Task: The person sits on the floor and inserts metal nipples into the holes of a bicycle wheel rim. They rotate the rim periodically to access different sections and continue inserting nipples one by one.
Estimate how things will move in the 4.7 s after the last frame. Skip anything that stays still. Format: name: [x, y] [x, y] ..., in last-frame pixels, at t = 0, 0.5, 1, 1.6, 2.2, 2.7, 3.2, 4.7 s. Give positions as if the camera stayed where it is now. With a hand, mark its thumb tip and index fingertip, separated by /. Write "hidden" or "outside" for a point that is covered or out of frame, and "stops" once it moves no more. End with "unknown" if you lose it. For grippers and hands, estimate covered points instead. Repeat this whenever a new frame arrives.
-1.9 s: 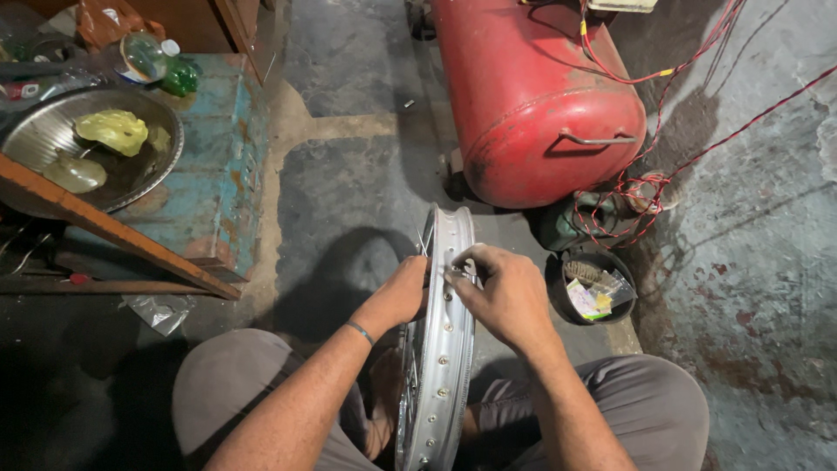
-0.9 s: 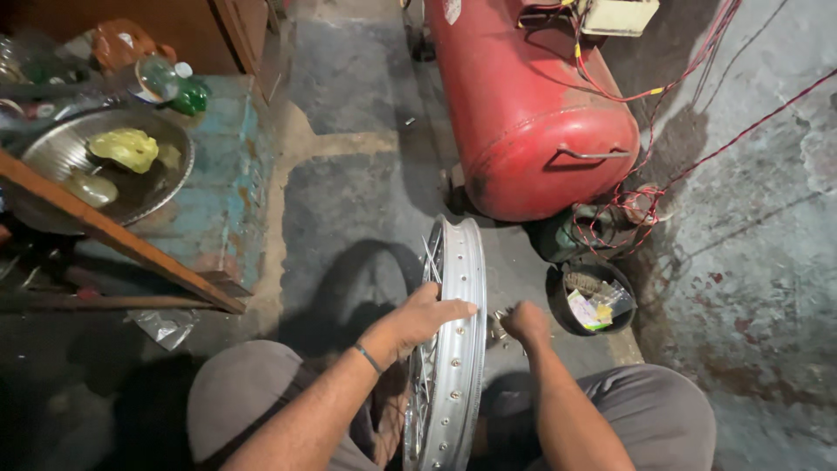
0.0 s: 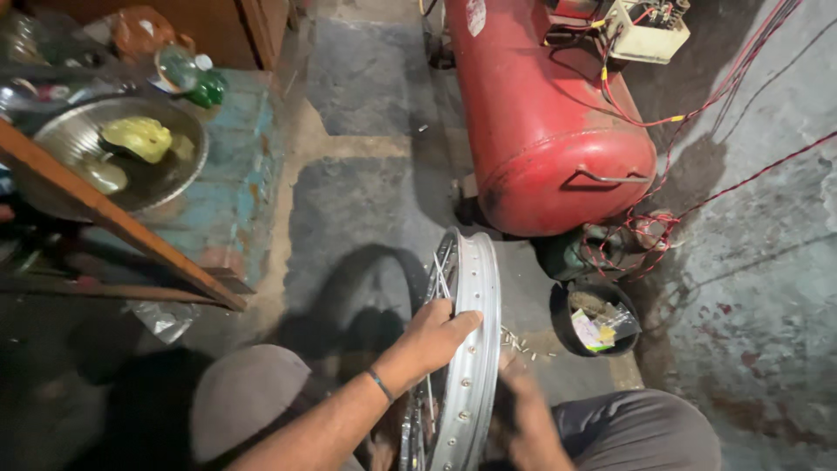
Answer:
right hand: [500, 361]/[486, 356] [507, 345]/[500, 348] [496, 366]/[496, 360] [496, 315]/[485, 308] [484, 298]/[472, 291] [510, 326]/[498, 314] [502, 357]/[492, 346] [503, 357]/[495, 361]

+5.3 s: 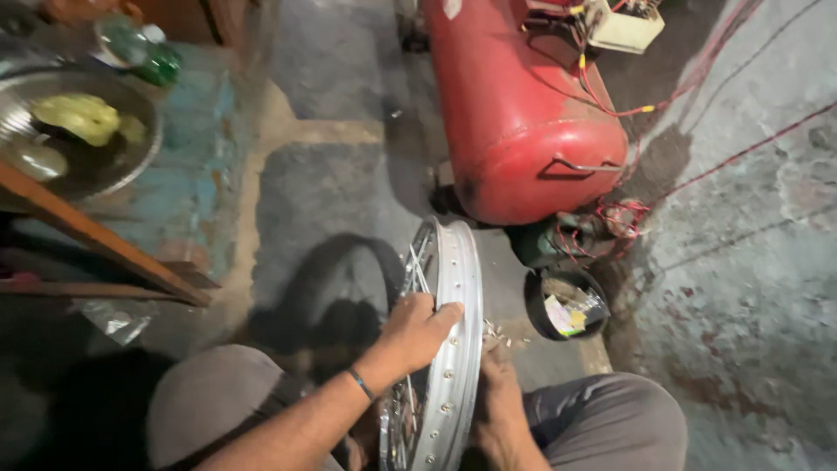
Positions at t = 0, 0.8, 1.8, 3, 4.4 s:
left hand: [458, 306]/[439, 324] [460, 305]/[448, 326] [456, 299]/[446, 319] [429, 322]/[445, 320] [441, 315]/[449, 294]
right hand: [476, 347]/[467, 336] [491, 342]/[475, 337] [453, 282]/[444, 277] [489, 308]/[480, 303] [462, 318]/[456, 307]

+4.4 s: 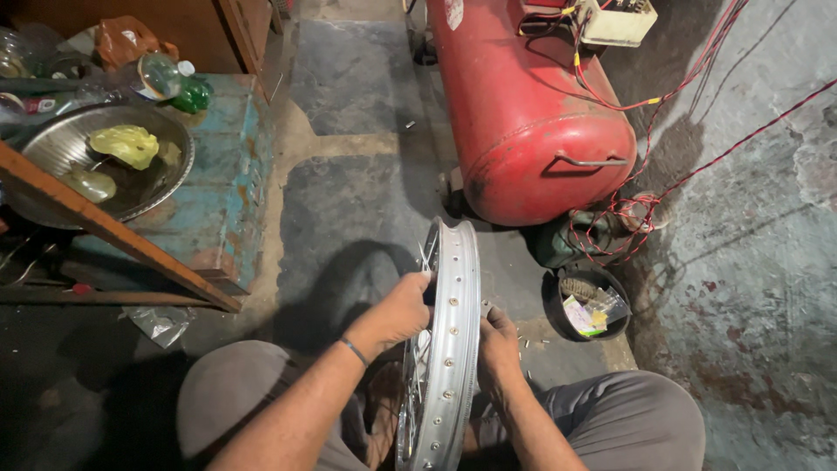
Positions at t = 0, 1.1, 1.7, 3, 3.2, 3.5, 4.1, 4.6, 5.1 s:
small metal spoke nipple: hidden hidden [500, 300] [452, 295] stops
right hand: [472, 316]/[467, 306] [470, 314]/[463, 305] [499, 305]/[501, 296] [449, 303]/[455, 295] [453, 306]/[458, 292] [454, 306]/[456, 296] [455, 304]/[458, 290] stops

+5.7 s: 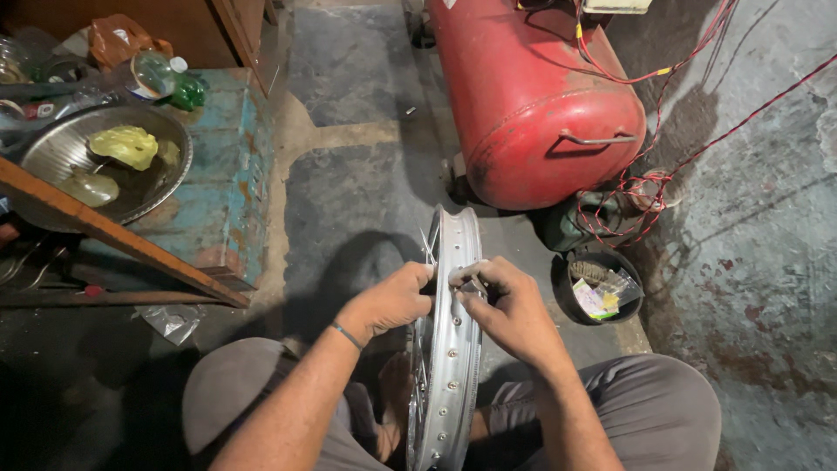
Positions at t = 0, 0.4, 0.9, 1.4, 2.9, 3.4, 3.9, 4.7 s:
left hand: [443, 304]/[463, 291] [442, 304]/[455, 297] [447, 301]/[462, 295] [443, 302]/[457, 291] [461, 304]/[447, 290] [468, 309]/[440, 329] [469, 308]/[455, 324] [461, 306]/[459, 312]
right hand: [458, 298]/[459, 278] [457, 296]/[464, 277] [459, 296]/[465, 275] [460, 295]/[463, 279] [511, 280]/[519, 289] [495, 305]/[480, 303] [503, 294]/[494, 309] [471, 283]/[457, 282]

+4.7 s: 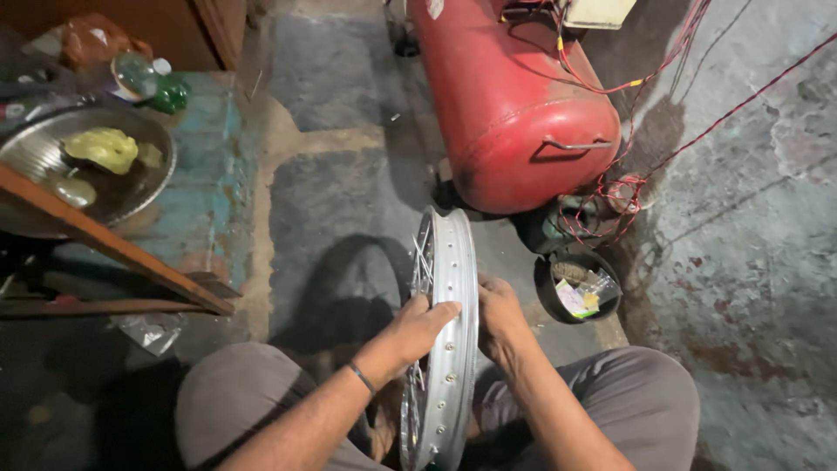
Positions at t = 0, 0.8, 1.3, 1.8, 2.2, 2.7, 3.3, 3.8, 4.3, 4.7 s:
left hand: [455, 304]/[452, 311] [462, 306]/[473, 324] [467, 308]/[471, 323] [467, 305]/[459, 327] [460, 309]/[464, 332] [465, 305]/[471, 315] [468, 304]/[476, 322] [440, 328]/[436, 322] [447, 295]/[456, 288] [449, 293]/[454, 272]
right hand: [464, 283]/[450, 282] [489, 303]/[483, 303] [491, 290]/[478, 286] [506, 342]/[504, 348] [485, 298]/[473, 294] [471, 280]/[461, 278] [499, 288]/[490, 292] [513, 353]/[513, 370] [458, 408]/[452, 392] [461, 420]/[454, 389]

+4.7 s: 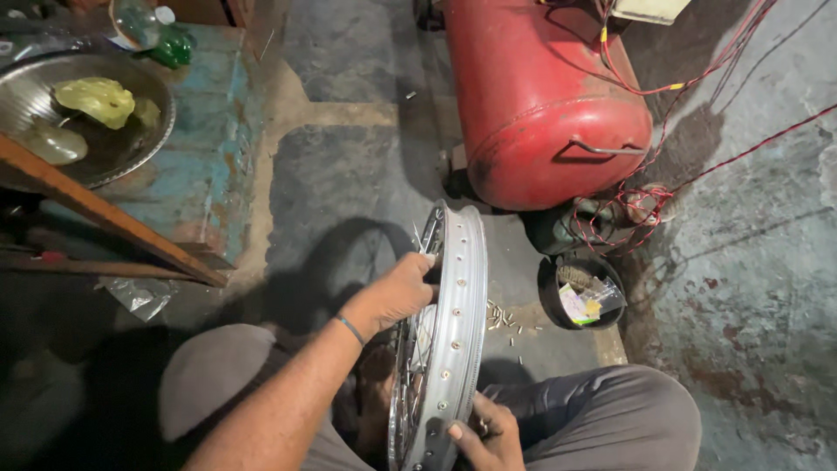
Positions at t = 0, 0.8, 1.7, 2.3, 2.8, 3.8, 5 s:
left hand: [454, 294]/[461, 272] [445, 288]/[447, 261] [448, 292]/[458, 269] [447, 288]/[450, 264] [452, 289]/[458, 275] [449, 287]/[455, 269] [451, 291]/[460, 277]
right hand: [452, 425]/[448, 392] [447, 424]/[448, 392] [448, 425]/[447, 392] [499, 355]/[499, 354] [447, 287]/[460, 272] [459, 286]/[465, 271] [456, 282]/[455, 273]

